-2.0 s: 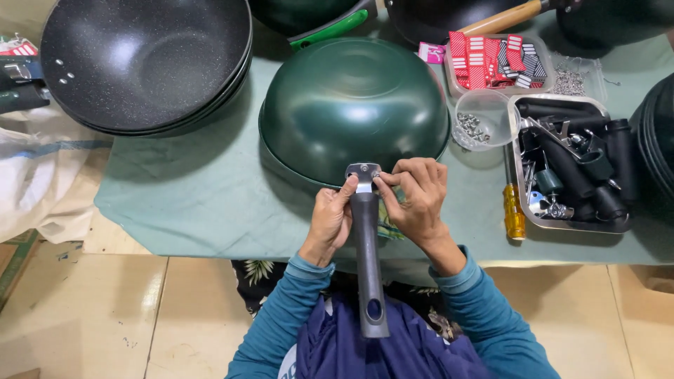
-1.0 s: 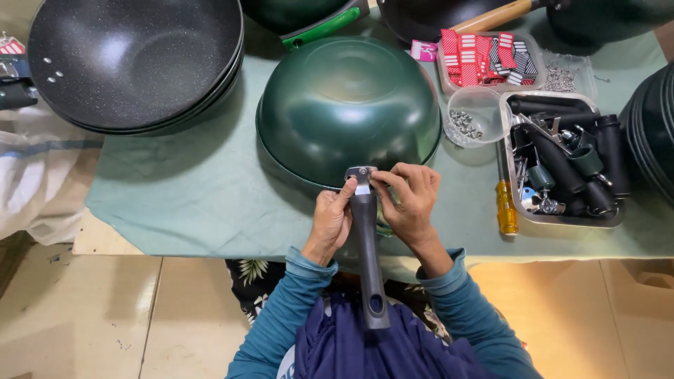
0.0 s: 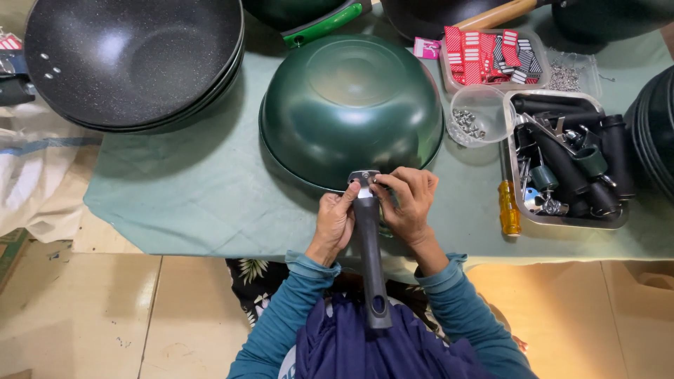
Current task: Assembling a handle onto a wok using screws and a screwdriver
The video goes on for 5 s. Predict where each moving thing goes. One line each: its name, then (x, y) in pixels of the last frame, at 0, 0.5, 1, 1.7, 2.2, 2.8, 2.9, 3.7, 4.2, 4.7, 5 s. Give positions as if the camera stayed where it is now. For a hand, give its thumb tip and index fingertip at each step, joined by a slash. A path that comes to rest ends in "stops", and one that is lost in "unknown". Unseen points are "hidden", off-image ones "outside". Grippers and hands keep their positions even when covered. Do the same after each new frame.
dark green wok: (352, 113) (349, 112) (351, 111) (357, 112) (362, 119) (371, 116) stops
black wok handle with metal bracket: (371, 251) (367, 250) (368, 251) (371, 249) (372, 250) (377, 281) stops
small silver nut: (372, 180) (369, 180) (371, 178) (378, 181) (379, 189) (384, 185) (385, 184) (391, 179) stops
left hand: (357, 187)/(361, 182) (355, 188)/(359, 184) (357, 188)/(360, 185) (362, 185)/(367, 178) (357, 204)/(354, 190) (404, 181)/(408, 175) (440, 162)/(445, 154) (462, 115)/(461, 117) (457, 115)/(453, 117) (465, 102)/(474, 100) (452, 89)/(469, 79)
right hand: (374, 180)/(378, 174) (371, 181)/(374, 180) (373, 180)/(375, 178) (378, 181)/(381, 183) (378, 187)/(382, 190) (435, 162)/(433, 157) (465, 145)/(464, 139) (458, 109)/(455, 102) (465, 121)/(457, 109) (460, 120)/(460, 118) (479, 114)/(473, 101)

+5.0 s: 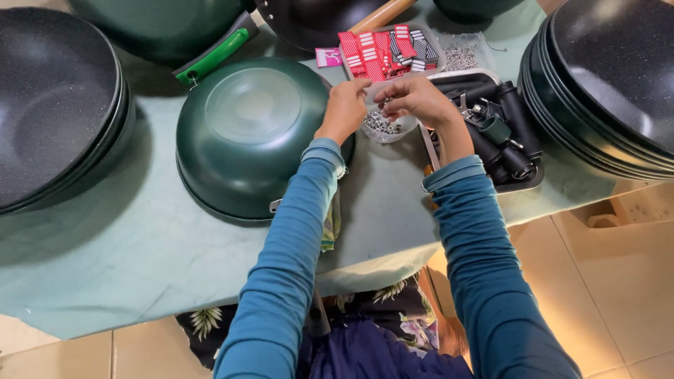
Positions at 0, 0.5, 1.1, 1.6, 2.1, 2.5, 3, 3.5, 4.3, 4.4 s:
dark green wok: (261, 139) (261, 139) (261, 139) (261, 139) (261, 139) (261, 139) (261, 139) (252, 134) (260, 122) (259, 123)
black wok handle with metal bracket: (315, 305) (315, 305) (315, 305) (315, 305) (315, 305) (315, 305) (315, 305) (305, 261) (317, 252) (316, 254)
small silver screw: hidden (382, 101) (384, 106) (387, 111) (377, 125) (293, 195) hidden hidden hidden hidden
small silver nut: (386, 102) (390, 102) (395, 106) (399, 110) (367, 150) (339, 184) (323, 197) (325, 212) hidden hidden
small silver nut: (298, 198) (298, 198) (298, 198) (298, 198) (298, 198) (298, 198) (298, 198) (293, 193) (305, 176) (303, 177)
left hand: (358, 92)/(371, 79) (382, 106)/(384, 90) (377, 108)/(380, 95) (390, 112)/(395, 101) (372, 122)/(379, 117) (284, 191)/(292, 183) (277, 219)/(282, 209) (278, 206)/(274, 198) (275, 197)/(266, 196) (274, 199)/(266, 198)
right hand: (386, 111)/(378, 100) (393, 107)/(376, 91) (398, 105)/(383, 85) (401, 108)/(389, 83) (381, 123)/(378, 99) (345, 177)/(336, 172) (326, 191)/(318, 190) (331, 210)/(323, 198) (313, 179)/(310, 167) (312, 180)/(309, 167)

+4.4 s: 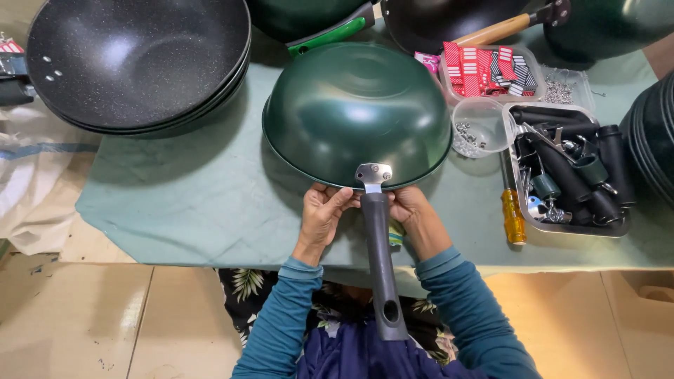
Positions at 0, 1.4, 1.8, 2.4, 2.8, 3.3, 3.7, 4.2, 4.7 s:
right hand: (377, 180)/(376, 167) (382, 159)/(384, 169) (382, 162)/(385, 169) (381, 164)/(384, 176) (379, 168)/(385, 177) (377, 169)/(381, 169) (380, 174)/(381, 161) (417, 208)/(410, 185) (422, 189)/(420, 179)

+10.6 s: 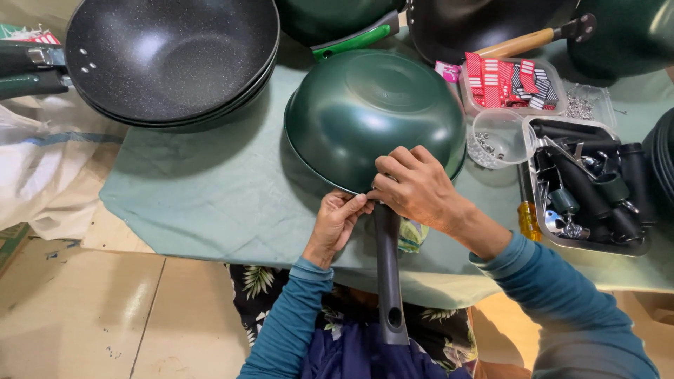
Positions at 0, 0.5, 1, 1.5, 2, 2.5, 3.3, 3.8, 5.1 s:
right hand: (365, 186)/(386, 187) (365, 187)/(386, 189) (370, 183)/(386, 185) (370, 187)/(376, 187) (386, 189)/(381, 189) (376, 190)/(376, 188) (375, 184)/(372, 186) (371, 183)/(378, 185) (375, 182)/(384, 187)

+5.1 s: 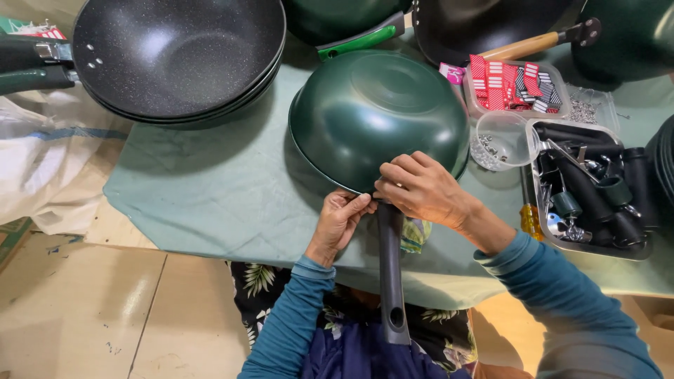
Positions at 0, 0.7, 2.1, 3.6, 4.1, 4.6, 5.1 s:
black wok handle with metal bracket: (391, 259) (391, 259) (392, 260) (389, 259) (387, 260) (381, 261) (366, 261)
green patterned cloth: (416, 234) (416, 234) (416, 234) (416, 234) (416, 234) (414, 226) (418, 213)
small silver nut: hidden hidden hidden hidden (381, 186) (375, 190) (362, 194)
left hand: (366, 198)/(367, 193) (366, 198)/(367, 194) (368, 198)/(368, 194) (368, 197)/(368, 194) (367, 197)/(366, 194) (365, 199)/(361, 196) (355, 196)/(352, 195)
right hand: (379, 182)/(387, 188) (405, 179)/(379, 184) (390, 183)/(378, 185) (378, 186)/(383, 188) (388, 189)/(385, 187) (396, 237)/(398, 219) (413, 231)/(408, 219)

